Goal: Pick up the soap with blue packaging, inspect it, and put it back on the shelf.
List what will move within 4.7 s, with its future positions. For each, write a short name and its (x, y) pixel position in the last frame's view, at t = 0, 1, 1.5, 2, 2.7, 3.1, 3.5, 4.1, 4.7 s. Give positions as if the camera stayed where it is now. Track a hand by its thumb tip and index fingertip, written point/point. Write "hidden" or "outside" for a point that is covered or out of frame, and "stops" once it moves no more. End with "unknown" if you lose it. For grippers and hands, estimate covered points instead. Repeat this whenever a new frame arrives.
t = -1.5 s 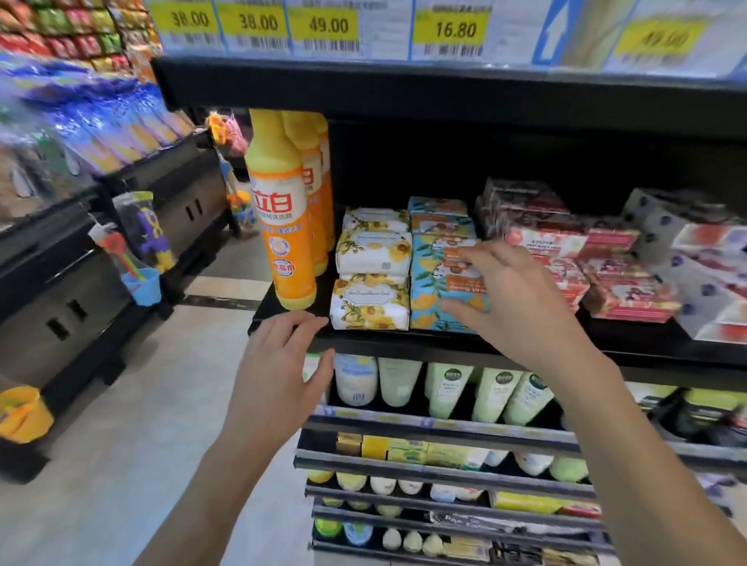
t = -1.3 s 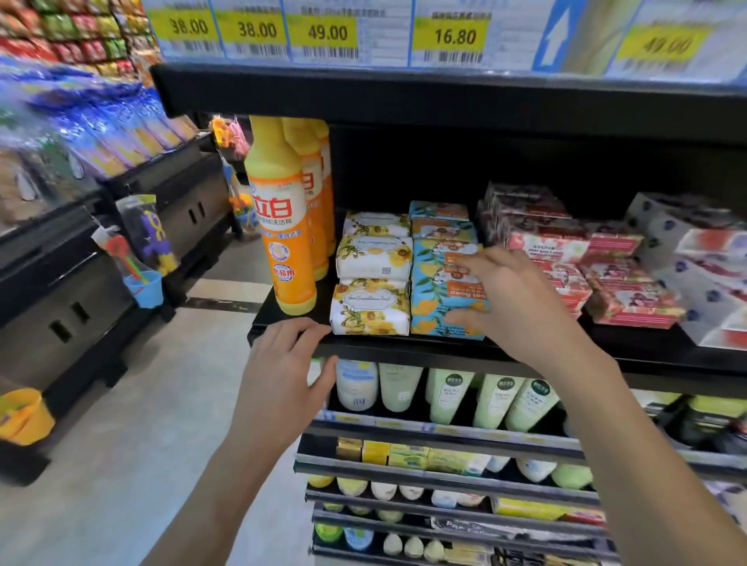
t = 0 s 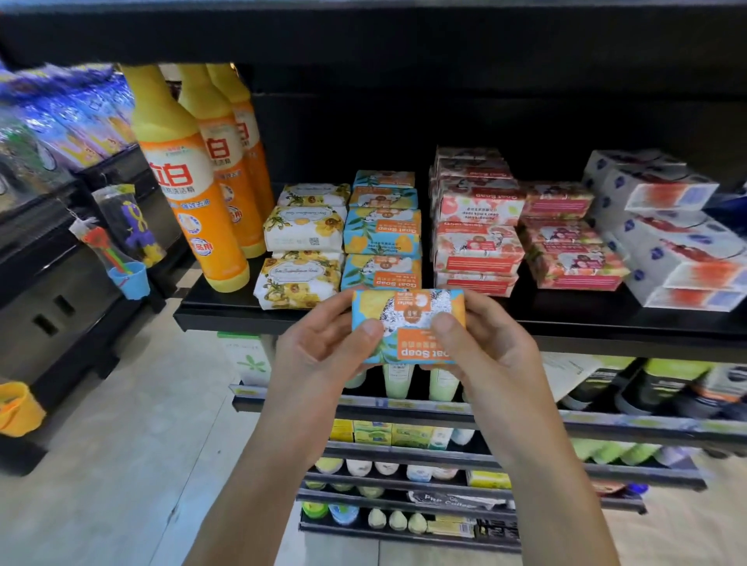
blue and orange soap box: (409, 326) (427, 340) (423, 338) (436, 342) (434, 355) (436, 357) (442, 358) (448, 351) (450, 360)
left hand: (379, 331)/(365, 296) (377, 330)/(405, 330) (387, 342)/(402, 328) (410, 342)/(409, 323) (396, 351)/(421, 353) (409, 368)/(414, 342) (413, 371)/(413, 333) (407, 343)/(422, 348) (422, 373)/(417, 337)
right hand: (441, 322)/(437, 293) (458, 357)/(469, 309) (464, 357)/(459, 318) (482, 351)/(453, 339) (462, 397)/(476, 323) (474, 375)/(470, 337) (476, 372)/(468, 342) (477, 386)/(483, 330) (480, 360)/(468, 351)

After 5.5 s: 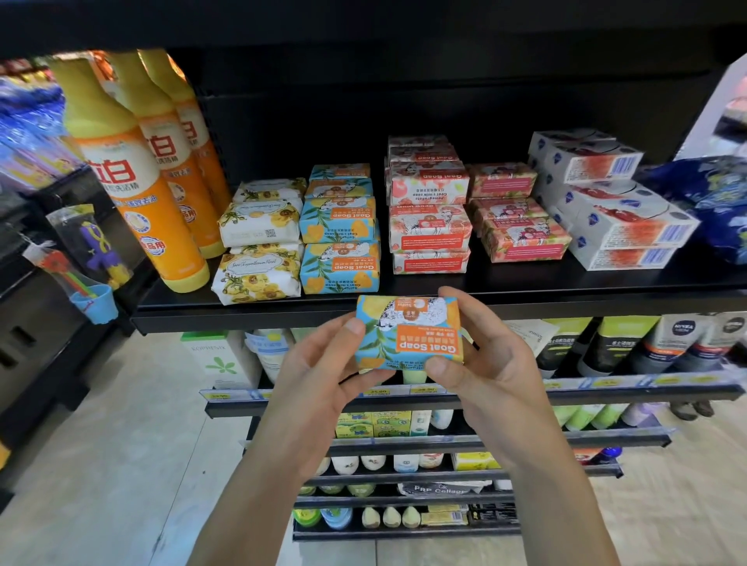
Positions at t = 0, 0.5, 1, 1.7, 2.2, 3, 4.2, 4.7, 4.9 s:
blue and orange soap box: (409, 331) (414, 328) (445, 287) (434, 278) stops
blue and orange soap box: (338, 219) (338, 219) (338, 219) (338, 219) (333, 217) (337, 201) (378, 337) (388, 341) (393, 336)
left hand: (361, 328)/(377, 320) (382, 332)/(380, 309) (371, 314)/(361, 293) (326, 331)/(319, 303) (324, 332)/(319, 301) (329, 335)/(323, 301) (338, 338)/(351, 316) (353, 341)/(353, 317) (349, 327)/(366, 329)
right hand: (429, 365)/(439, 295) (400, 370)/(423, 284) (430, 316)/(450, 255) (400, 272)/(425, 224) (337, 246)/(350, 201) (360, 218)/(353, 182) (404, 335)/(407, 305) (413, 345)/(421, 304) (422, 353)/(432, 303)

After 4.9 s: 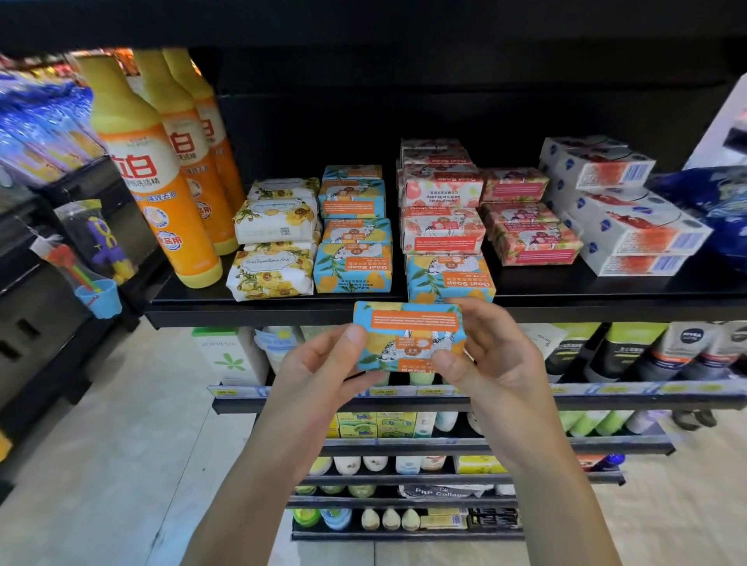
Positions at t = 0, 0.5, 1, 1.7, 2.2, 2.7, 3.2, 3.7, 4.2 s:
blue and orange soap box: (409, 336) (410, 331) (417, 332) (417, 334) (416, 340) (425, 338) (419, 343) (418, 362) (414, 359)
left hand: (365, 325)/(380, 329) (370, 333)/(377, 321) (376, 337)/(373, 315) (374, 332)/(394, 322) (380, 346)/(380, 314) (369, 328)/(397, 329) (379, 340)/(385, 330) (387, 364)/(378, 322) (372, 360)/(379, 336)
right hand: (438, 354)/(447, 304) (451, 340)/(444, 306) (449, 334)/(433, 320) (442, 374)/(447, 293) (449, 339)/(439, 313) (450, 355)/(456, 306) (445, 355)/(451, 309) (440, 367)/(444, 329) (429, 400)/(445, 324)

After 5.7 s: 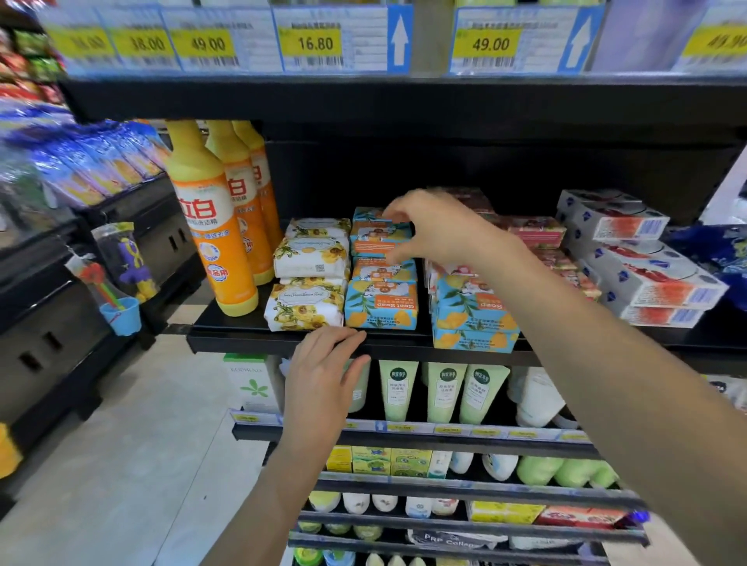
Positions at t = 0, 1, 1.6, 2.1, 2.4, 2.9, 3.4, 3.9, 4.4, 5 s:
blue and orange soap box: (382, 239) (387, 208) (419, 372) (426, 389) (431, 394) (436, 387) (437, 390) (446, 396) (435, 393) (438, 404)
left hand: (359, 358)/(354, 333) (362, 357)/(355, 333) (386, 373)/(384, 351) (388, 396)/(397, 373) (396, 400)/(402, 369) (391, 374)/(403, 378) (400, 395)/(400, 367) (415, 390)/(402, 352) (399, 391)/(414, 381) (414, 402)/(408, 369)
right hand: (387, 263)/(386, 213) (403, 241)/(401, 184) (427, 414)/(423, 338) (456, 396)/(451, 360) (459, 401)/(459, 359) (461, 417)/(469, 362) (459, 393)/(459, 369) (476, 413)/(471, 359) (465, 426)/(474, 353) (464, 407)/(468, 379)

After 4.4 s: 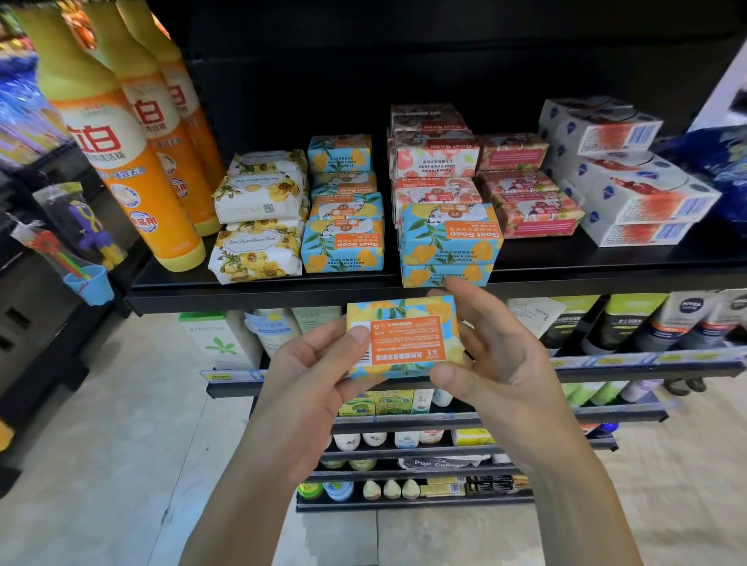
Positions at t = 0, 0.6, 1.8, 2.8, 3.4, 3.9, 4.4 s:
blue and orange soap box: (404, 335) (408, 347) (412, 351) (407, 328) (448, 169) (445, 179) (445, 179)
left hand: (361, 336)/(381, 324) (378, 346)/(373, 311) (374, 351)/(373, 318) (372, 331)/(365, 297) (339, 307)/(327, 274) (338, 302)/(329, 275) (338, 297)/(331, 277)
right hand: (434, 367)/(444, 288) (432, 347)/(439, 317) (425, 345)/(427, 327) (397, 371)/(416, 284) (433, 195)/(457, 126) (392, 171)/(401, 118) (357, 172)/(354, 127)

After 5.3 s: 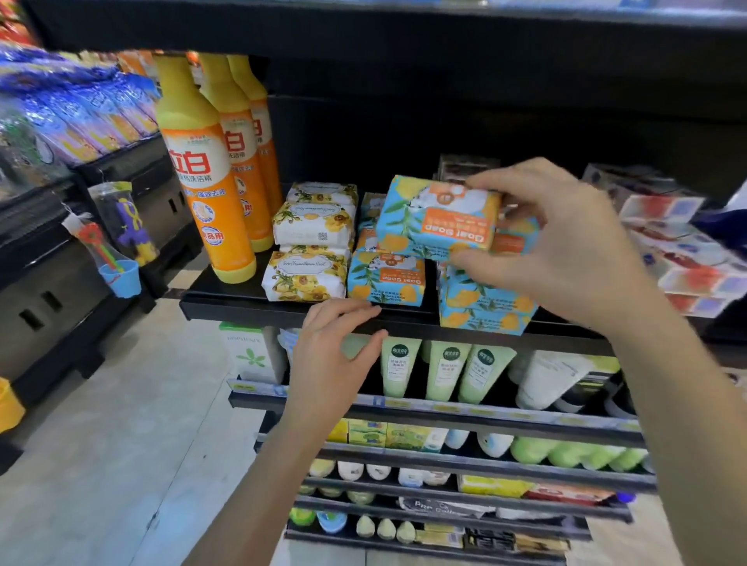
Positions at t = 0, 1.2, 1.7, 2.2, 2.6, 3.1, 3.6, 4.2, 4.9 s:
blue and orange soap box: (439, 218) (433, 378) (432, 372) (437, 375) (436, 379) (430, 375) (436, 388) (441, 382) (446, 388)
left hand: (378, 330)/(374, 306) (403, 388)/(394, 344) (388, 368)/(402, 358) (396, 376)/(399, 346) (394, 371)/(394, 333) (394, 377)/(402, 356) (401, 391)/(398, 351) (400, 371)/(419, 367) (410, 389)/(406, 350)
right hand: (456, 258)/(470, 187) (465, 391)/(467, 344) (458, 405)/(469, 349) (476, 383)/(462, 358) (461, 409)/(470, 346) (460, 405)/(470, 337) (467, 391)/(458, 363) (463, 408)/(475, 359) (477, 389)/(467, 361)

